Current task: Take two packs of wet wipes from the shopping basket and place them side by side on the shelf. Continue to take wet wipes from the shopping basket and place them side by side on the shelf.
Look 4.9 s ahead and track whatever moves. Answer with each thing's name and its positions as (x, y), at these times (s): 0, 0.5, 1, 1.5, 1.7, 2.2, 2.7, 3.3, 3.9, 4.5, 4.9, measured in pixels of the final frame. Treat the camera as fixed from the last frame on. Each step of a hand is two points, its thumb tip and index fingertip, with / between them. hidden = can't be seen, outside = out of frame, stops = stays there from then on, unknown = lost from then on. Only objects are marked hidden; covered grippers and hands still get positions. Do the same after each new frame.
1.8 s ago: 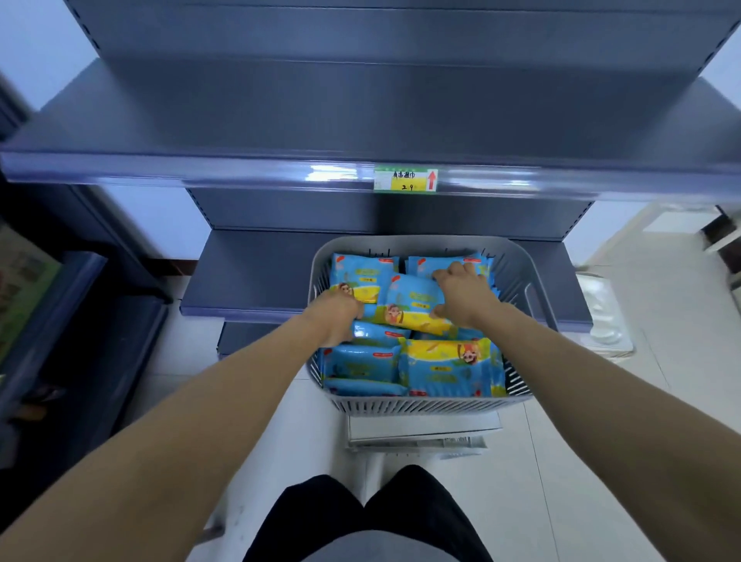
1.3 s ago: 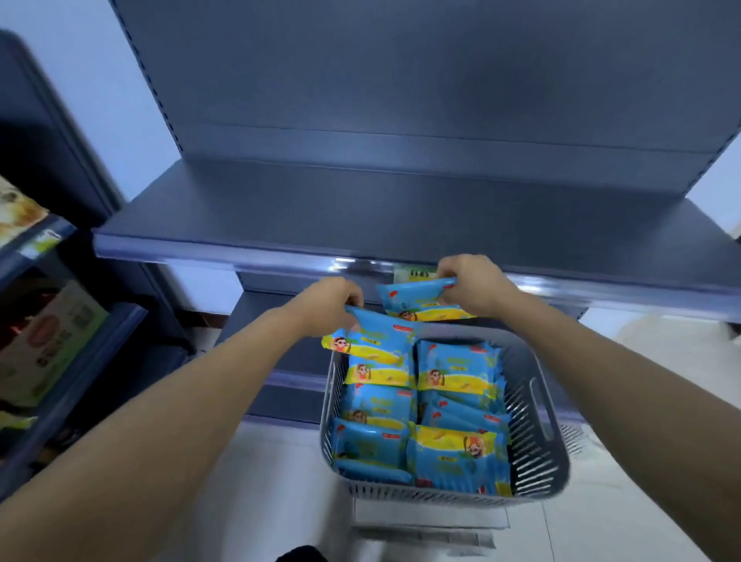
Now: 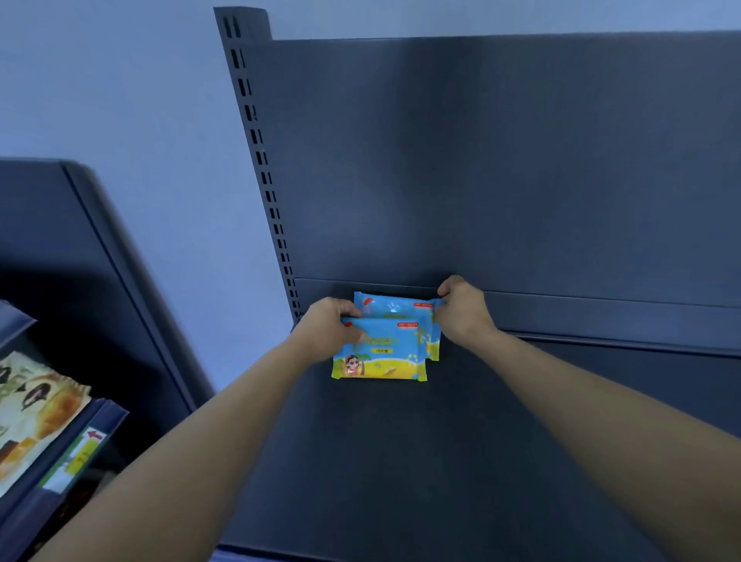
blue and yellow wet wipes pack: (380, 349) (390, 354) (371, 333) stops
blue and yellow wet wipes pack: outside outside outside outside outside outside outside outside (438, 382) (412, 355) (412, 355)
blue and yellow wet wipes pack: outside outside outside outside outside outside outside outside (402, 449) (396, 396) (412, 410)
left hand: (362, 337)/(365, 322) (388, 324)/(380, 298) outside outside outside outside outside outside (389, 436)/(396, 420) (389, 382)/(395, 342) (470, 385)/(472, 336)
right hand: (446, 305)/(440, 295) (454, 308)/(450, 288) outside outside outside outside outside outside (453, 404)/(448, 377) (463, 371)/(462, 357) (530, 383)/(530, 334)

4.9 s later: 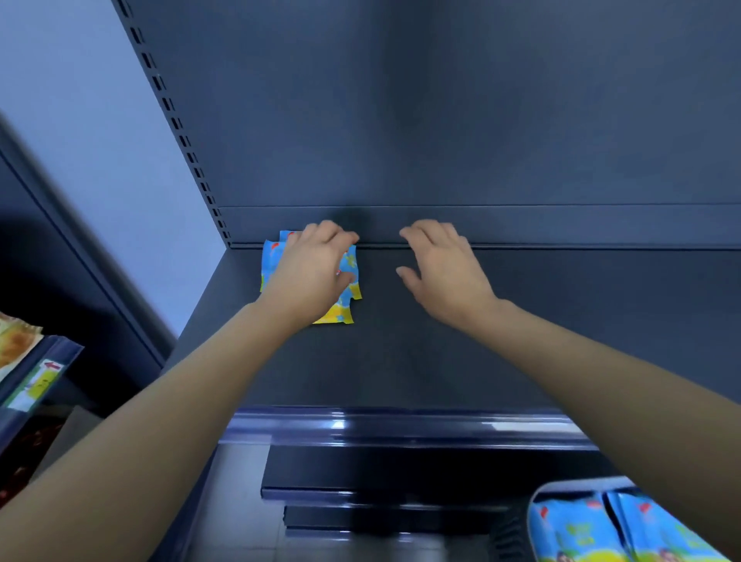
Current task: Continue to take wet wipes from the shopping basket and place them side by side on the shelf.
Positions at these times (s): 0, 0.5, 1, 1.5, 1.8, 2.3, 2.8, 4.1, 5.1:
blue and yellow wet wipes pack: (666, 531) (666, 531) (666, 531) (674, 537) (731, 493) outside (692, 376) (322, 285) (302, 290)
blue and yellow wet wipes pack: hidden hidden hidden hidden (712, 556) (699, 539) (702, 504) (299, 327) (274, 325)
left hand: (353, 267)/(355, 229) (629, 400)/(638, 351) outside/(669, 533) outside/(581, 543) outside/(645, 516) outside/(632, 506) (672, 517)/(658, 474) (277, 327)/(274, 294) (673, 417)/(667, 358)
right hand: (399, 261)/(402, 224) (684, 404)/(677, 352) outside/(726, 507) outside/(720, 517) outside outside outside (344, 288)/(342, 265) (701, 396)/(687, 351)

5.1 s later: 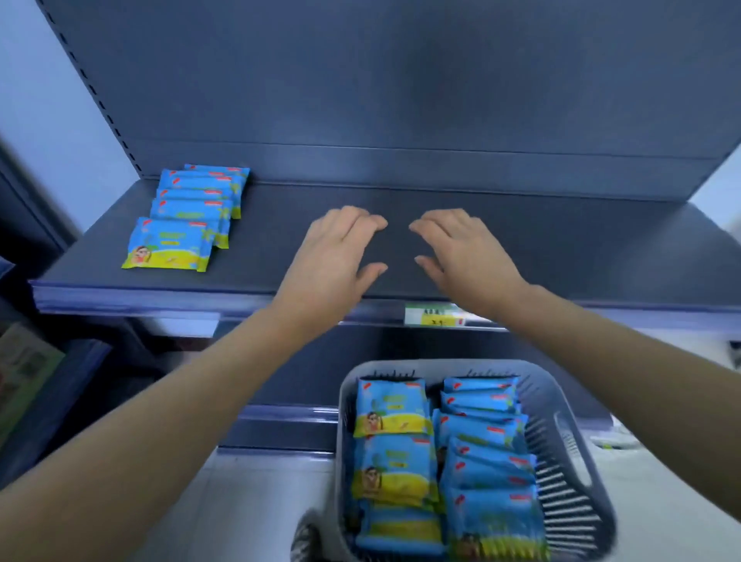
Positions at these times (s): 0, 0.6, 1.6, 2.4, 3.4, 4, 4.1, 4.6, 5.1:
blue and yellow wet wipes pack: (484, 454) (484, 454) (506, 474) (468, 367) (199, 246) (198, 229) stops
blue and yellow wet wipes pack: (486, 474) (486, 474) (463, 511) (411, 425) (118, 262) (154, 254) (170, 259) stops
left hand: (378, 266)/(377, 225) (464, 480)/(458, 442) (444, 504)/(442, 481) (380, 417)/(381, 402) (114, 256)/(106, 237) (151, 250)/(145, 224) (156, 249)/(145, 213) (277, 237)/(273, 192) (433, 374)/(443, 323)
right hand: (428, 266)/(422, 235) (515, 462)/(498, 440) (508, 483)/(532, 478) (462, 349)/(456, 340) (186, 239)/(185, 221) (205, 196)/(200, 188) (207, 194)/(202, 187) (306, 217)/(304, 189) (481, 367)/(482, 329)

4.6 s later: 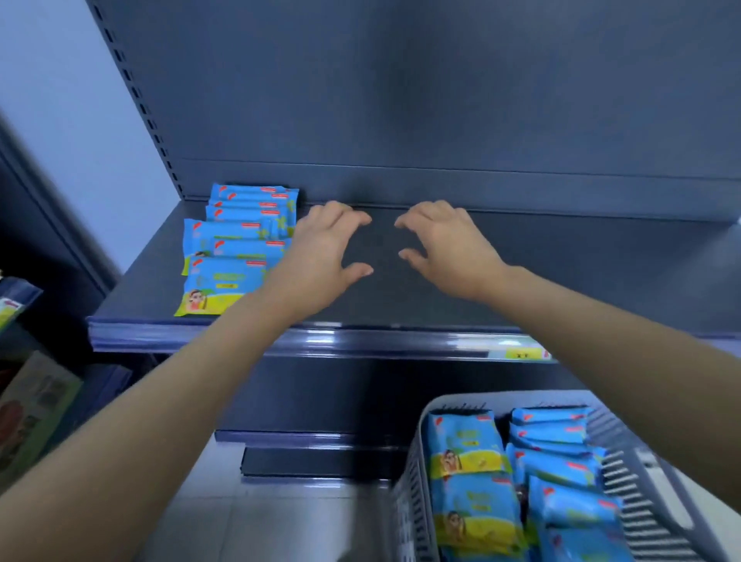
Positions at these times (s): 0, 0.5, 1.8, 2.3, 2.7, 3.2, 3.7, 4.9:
blue and yellow wet wipes pack: (556, 467) (556, 467) (562, 463) (543, 299) (415, 212) (348, 204) (356, 202) (356, 202)
blue and yellow wet wipes pack: (465, 445) (465, 445) (475, 456) (489, 380) (372, 262) (346, 245) (344, 227) (335, 209)
left hand: (369, 269)/(365, 221) (540, 415)/(549, 360) (467, 485)/(451, 422) (476, 393)/(468, 362) (363, 270)/(355, 250) (332, 239)/(334, 216) (331, 213)/(331, 192) (639, 312)/(651, 233)
right hand: (399, 246)/(394, 216) (589, 406)/(585, 364) (599, 461)/(568, 442) (571, 304)/(554, 278) (421, 206)/(412, 185) (348, 194)/(342, 184) (377, 173)/(369, 162) (697, 288)/(726, 218)

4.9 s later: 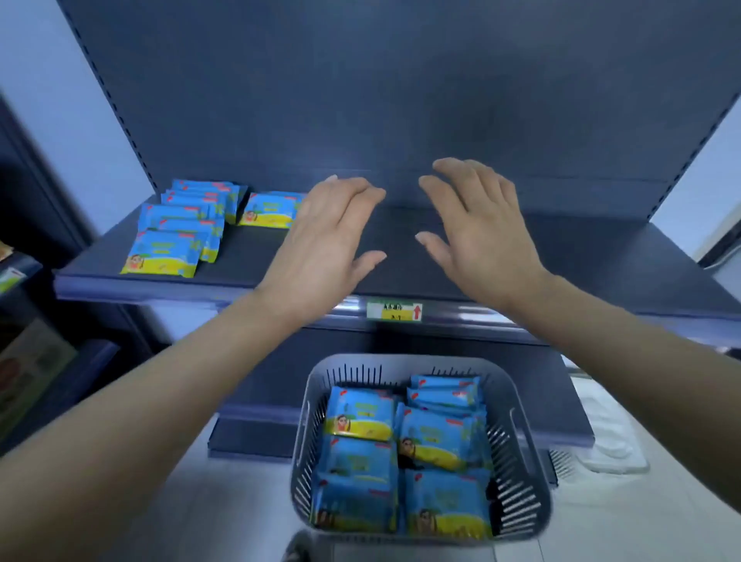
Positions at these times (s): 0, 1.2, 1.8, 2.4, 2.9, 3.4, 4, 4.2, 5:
blue and yellow wet wipes pack: (438, 438) (432, 431) (339, 229) (269, 212) (279, 210) stops
blue and yellow wet wipes pack: (359, 460) (371, 482) (302, 261) (257, 241) (268, 236) (276, 233) stops
left hand: (378, 250)/(372, 191) (354, 469)/(355, 451) (290, 265)/(285, 256) (252, 242)/(258, 225) (261, 232)/(267, 208) (295, 189)/(292, 138) (401, 274)/(389, 209) (406, 368)/(400, 317) (360, 500)/(356, 443)
right hand: (427, 236)/(433, 183) (455, 412)/(439, 395) (349, 235)/(354, 218) (278, 219)/(287, 209) (295, 193)/(302, 181) (322, 164)/(331, 130) (446, 260)/(450, 208) (461, 356)/(454, 317) (470, 449)/(456, 436)

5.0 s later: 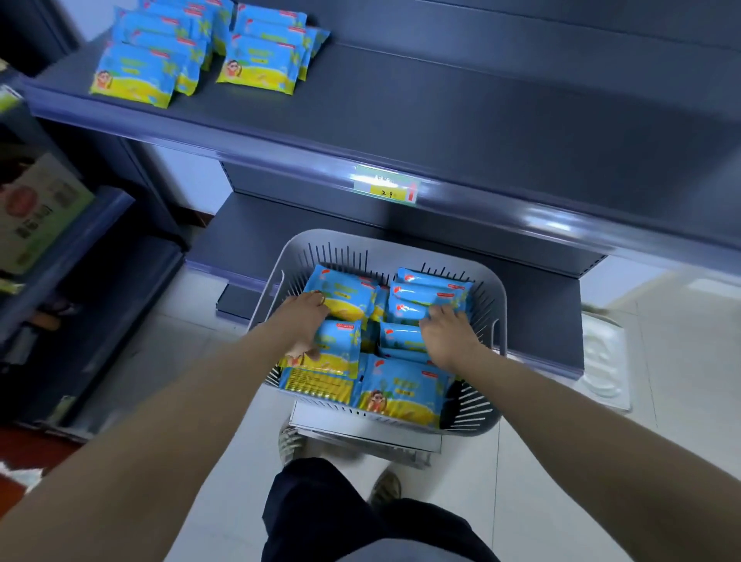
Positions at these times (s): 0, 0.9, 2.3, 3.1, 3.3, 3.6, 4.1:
blue and yellow wet wipes pack: (411, 338) (326, 69) (269, 49) stops
blue and yellow wet wipes pack: (326, 346) (288, 132) (228, 73) stops
left hand: (318, 357)/(327, 309) (276, 138)/(263, 112) (250, 22)/outside (357, 122)/(357, 26) (351, 237)/(353, 183) (336, 324)/(341, 282) (332, 304)/(334, 270)
right hand: (439, 337)/(430, 324) (351, 79)/(350, 59) outside (417, 149)/(425, 77) (420, 271)/(420, 227) (415, 326)/(411, 291) (435, 340)/(429, 327)

